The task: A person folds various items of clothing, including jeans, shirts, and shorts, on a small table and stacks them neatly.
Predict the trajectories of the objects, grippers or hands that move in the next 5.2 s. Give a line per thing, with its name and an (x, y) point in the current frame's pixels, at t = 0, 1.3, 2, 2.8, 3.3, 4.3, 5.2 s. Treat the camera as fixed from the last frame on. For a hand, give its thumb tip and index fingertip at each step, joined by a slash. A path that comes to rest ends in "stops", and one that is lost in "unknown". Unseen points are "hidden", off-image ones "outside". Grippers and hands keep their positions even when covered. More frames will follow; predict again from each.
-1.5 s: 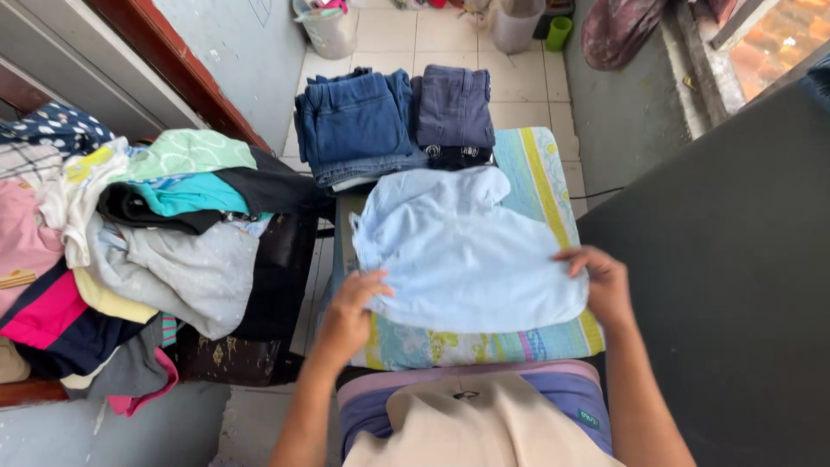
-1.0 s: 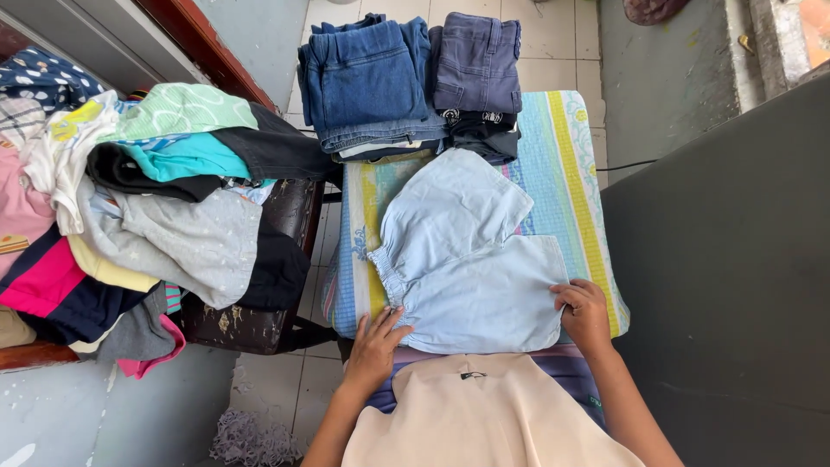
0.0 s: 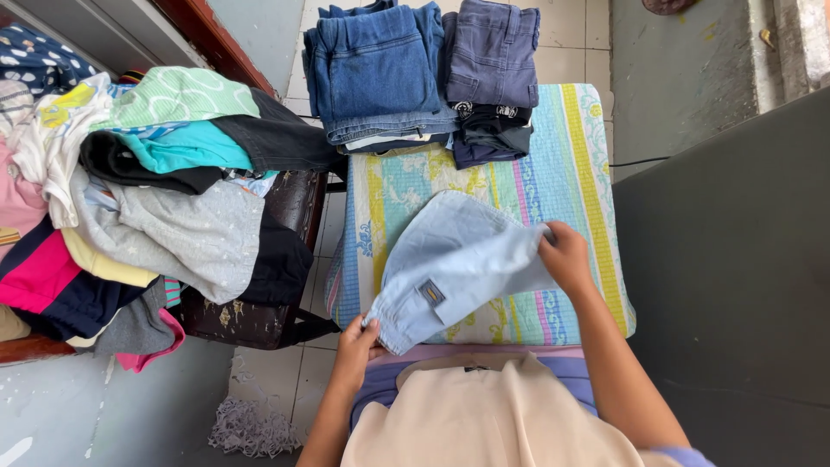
light blue denim shorts: (451, 270) (449, 264) (451, 266) (457, 264) (457, 276) (467, 280) (462, 289)
left hand: (376, 319)/(384, 312) (373, 321)/(376, 318) (393, 330)/(375, 326) (376, 296)/(385, 296) (391, 304)/(396, 295) (429, 254)/(428, 236) (462, 289)/(478, 262)
right hand: (542, 240)/(535, 238) (422, 281)/(419, 234) (435, 225)/(423, 218) (526, 299)/(523, 298) (517, 293)/(506, 282) (511, 225)/(502, 211) (526, 272)/(519, 271)

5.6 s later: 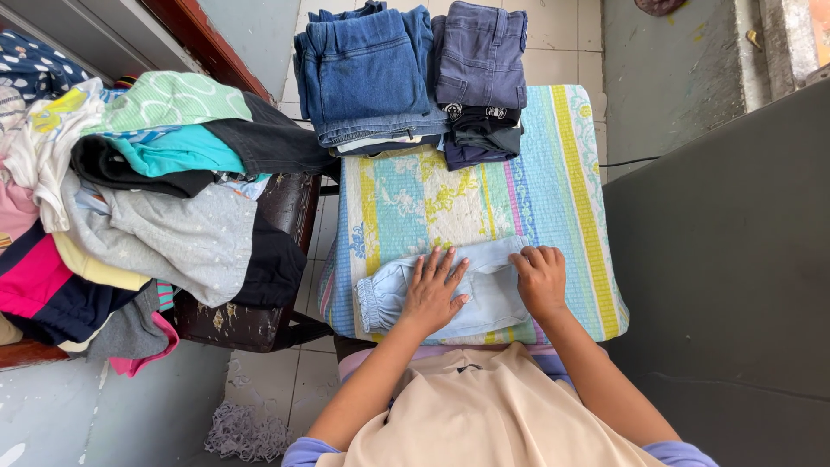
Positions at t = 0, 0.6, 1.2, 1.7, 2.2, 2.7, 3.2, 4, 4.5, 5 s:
light blue denim shorts: (454, 289) (448, 290) (447, 292) (458, 291) (481, 283) (484, 284) (486, 283) (482, 285) (504, 291) (506, 296)
left hand: (467, 295)/(465, 260) (467, 299)/(465, 262) (391, 307)/(357, 285) (418, 293)/(397, 280) (521, 299)/(496, 261) (488, 305)/(480, 265) (477, 308)/(477, 269) (463, 306)/(444, 285) (511, 319)/(491, 267) (465, 295)/(446, 259)
right hand: (519, 256)/(512, 257) (464, 287)/(469, 254) (451, 294)/(448, 263) (446, 294)/(449, 264) (497, 272)/(500, 258) (508, 275)/(524, 252) (458, 291)/(465, 255) (452, 297)/(470, 254) (486, 282)/(493, 288) (528, 262)/(490, 268)

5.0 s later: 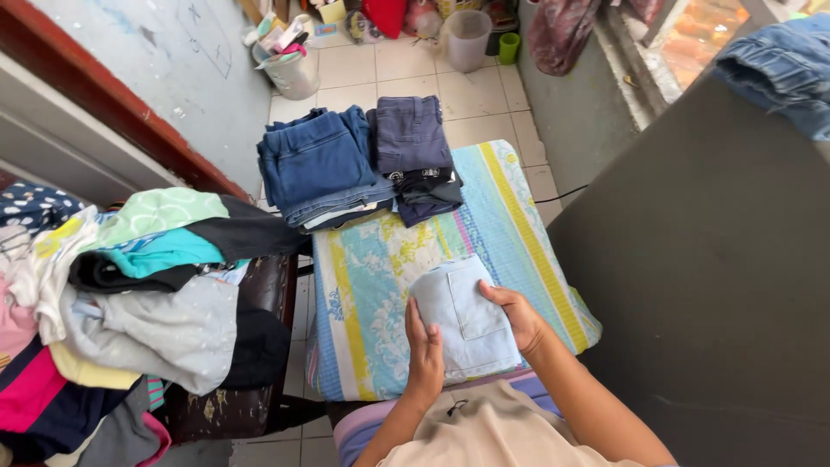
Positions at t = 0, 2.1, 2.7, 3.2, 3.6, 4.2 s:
light blue denim shorts: (464, 318) outside outside hidden hidden hidden
right hand: (480, 286)/(451, 298) (786, 30)/(811, 33) (699, 91)/(752, 46) (412, 315)/(411, 286) stops

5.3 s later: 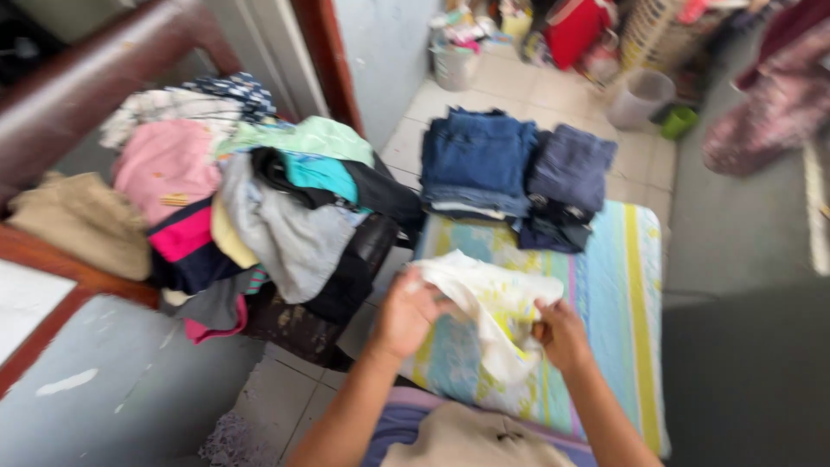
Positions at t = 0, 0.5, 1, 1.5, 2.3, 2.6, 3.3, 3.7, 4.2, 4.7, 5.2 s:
white tank top with yellow print: (495, 309) (510, 340) (509, 340) (529, 310) (514, 341) (505, 337) (501, 343) (499, 346) (502, 350) (498, 362) (502, 365)
left hand: (415, 272)/(428, 274) (416, 379)/(415, 376) (465, 297)/(454, 286) (477, 254)/(470, 248) (407, 374)/(424, 372) (405, 372)/(412, 363) (415, 378)/(409, 372) (437, 316)/(432, 301) (445, 307)/(435, 302) (446, 325)/(440, 323) (497, 367)/(495, 336)
right hand: (537, 301)/(541, 301) (579, 362)/(606, 351) (588, 370)/(595, 356) (648, 320)/(656, 320) (601, 431)/(588, 416) (579, 361)/(580, 354) (573, 384)/(573, 364) (525, 353)/(532, 331) (555, 309)/(550, 289) (566, 356)/(558, 354) (543, 360)/(548, 337)

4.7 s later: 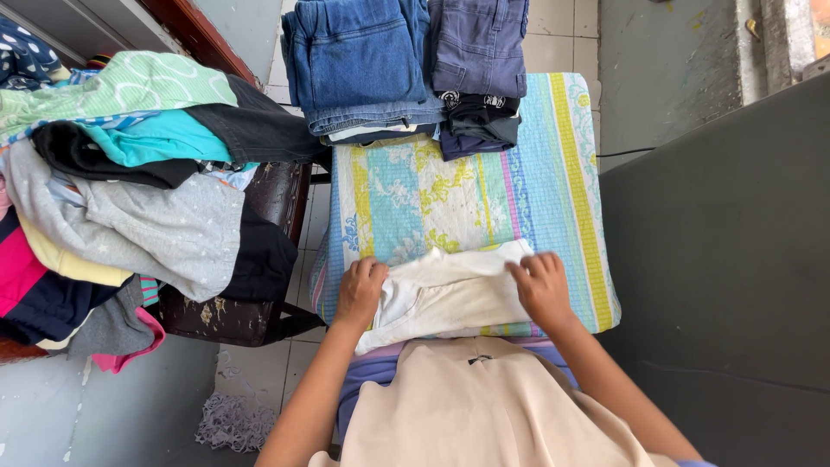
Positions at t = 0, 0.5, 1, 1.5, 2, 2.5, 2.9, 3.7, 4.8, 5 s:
white tank top with yellow print: (451, 293) (455, 295) (449, 297) (449, 295) (460, 288) (433, 288) (429, 294) (452, 288) (474, 286) (478, 285)
left hand: (388, 273)/(381, 273) (450, 302)/(441, 270) (408, 292)/(391, 263) (362, 282)/(358, 276) (359, 280)/(358, 271) (369, 275)/(370, 267) (398, 285)/(397, 282) (449, 296)/(460, 274) (402, 301)/(402, 283) (389, 254)/(386, 234)
right hand: (516, 268)/(508, 268) (495, 278)/(495, 255) (491, 279)/(497, 253) (512, 273)/(529, 264) (530, 263)/(540, 259) (449, 283)/(445, 261) (433, 305)/(424, 295) (490, 284)/(491, 264) (542, 277)/(547, 255) (473, 296)/(467, 282)

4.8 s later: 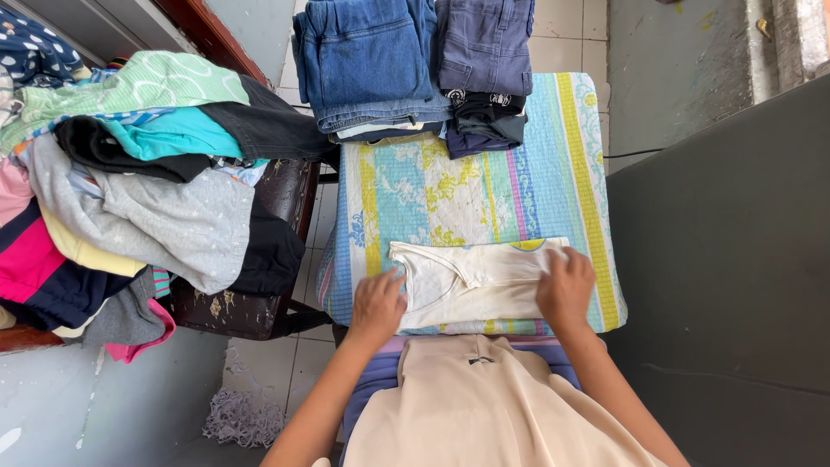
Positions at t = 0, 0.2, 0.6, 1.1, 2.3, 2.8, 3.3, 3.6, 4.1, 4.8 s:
white tank top with yellow print: (477, 282) (481, 281) (483, 283) (481, 286) (473, 284) (476, 285) (476, 287) (474, 285) (473, 284) (426, 285)
left hand: (406, 295)/(406, 277) (394, 249)/(391, 229) (390, 253)/(395, 254) (396, 253)/(405, 244) (438, 287)/(430, 257) (391, 325)/(375, 317) (386, 320)/(377, 323) (382, 320)/(373, 316) (480, 316)/(484, 287) (365, 270)/(390, 268)
right hand: (546, 274)/(551, 251) (476, 292)/(471, 277) (482, 287)/(480, 284) (511, 267)/(508, 258) (501, 273)/(534, 242) (446, 298)/(440, 290) (438, 306)/(444, 280) (452, 295)/(454, 264) (545, 273)/(570, 267) (405, 297)/(404, 276)

